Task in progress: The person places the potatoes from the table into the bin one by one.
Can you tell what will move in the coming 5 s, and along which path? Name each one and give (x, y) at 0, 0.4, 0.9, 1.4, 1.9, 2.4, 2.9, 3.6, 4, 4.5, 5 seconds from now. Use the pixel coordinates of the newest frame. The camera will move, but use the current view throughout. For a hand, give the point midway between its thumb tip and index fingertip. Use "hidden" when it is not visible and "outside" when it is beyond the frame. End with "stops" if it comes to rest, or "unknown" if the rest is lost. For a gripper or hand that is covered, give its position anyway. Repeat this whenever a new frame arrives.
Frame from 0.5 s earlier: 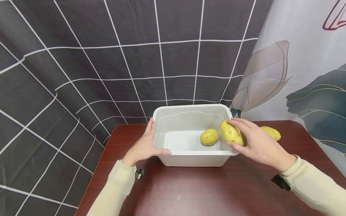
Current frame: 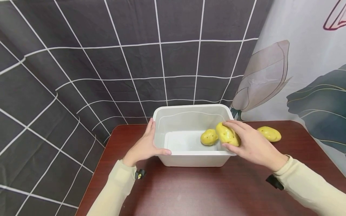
yellow potato: (228, 135) (225, 136) (222, 136) (187, 136) stops
right hand: (225, 134) (223, 135) (220, 135) (223, 133) (230, 132) (239, 130) (247, 127) (255, 127) (258, 127) (259, 128) (261, 130)

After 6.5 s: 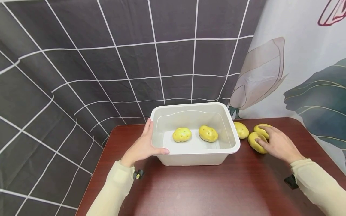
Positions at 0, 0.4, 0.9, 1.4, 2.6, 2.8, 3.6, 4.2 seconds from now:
right hand: (261, 134) (260, 136) (260, 136) (260, 137) (259, 141) stops

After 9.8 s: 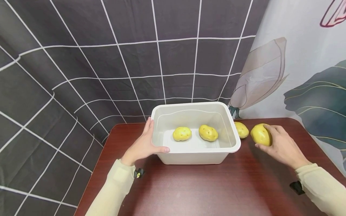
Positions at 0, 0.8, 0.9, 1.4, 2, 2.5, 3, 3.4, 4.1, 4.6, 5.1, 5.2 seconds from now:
large yellow potato: (261, 136) (260, 135) (259, 134) (259, 133) (258, 132) (258, 133) (258, 132) (258, 131) (257, 131) (255, 129) stops
right hand: (263, 136) (261, 135) (261, 135) (261, 134) (260, 132) (260, 132) (260, 132) (260, 131) (259, 131) (257, 130) stops

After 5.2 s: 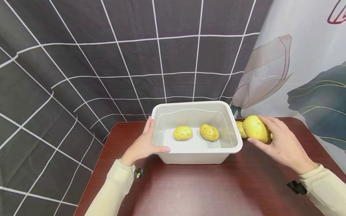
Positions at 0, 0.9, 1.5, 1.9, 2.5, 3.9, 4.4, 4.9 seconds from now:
large yellow potato: (256, 129) (250, 130) (245, 129) (243, 129) (234, 128) (224, 131) (223, 131) (222, 132)
right hand: (257, 130) (250, 130) (245, 130) (242, 129) (236, 127) (226, 130) (225, 131) (223, 133)

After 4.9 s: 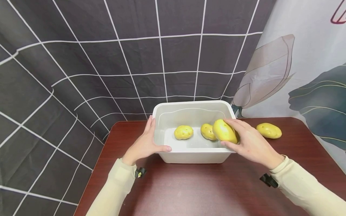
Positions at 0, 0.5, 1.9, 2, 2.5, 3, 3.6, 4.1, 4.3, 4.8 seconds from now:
large yellow potato: (225, 132) (223, 133) (217, 145) stops
right hand: (225, 132) (223, 133) (224, 135) (224, 135) (230, 134) (234, 133) (240, 130) (245, 128) (246, 126) (249, 125)

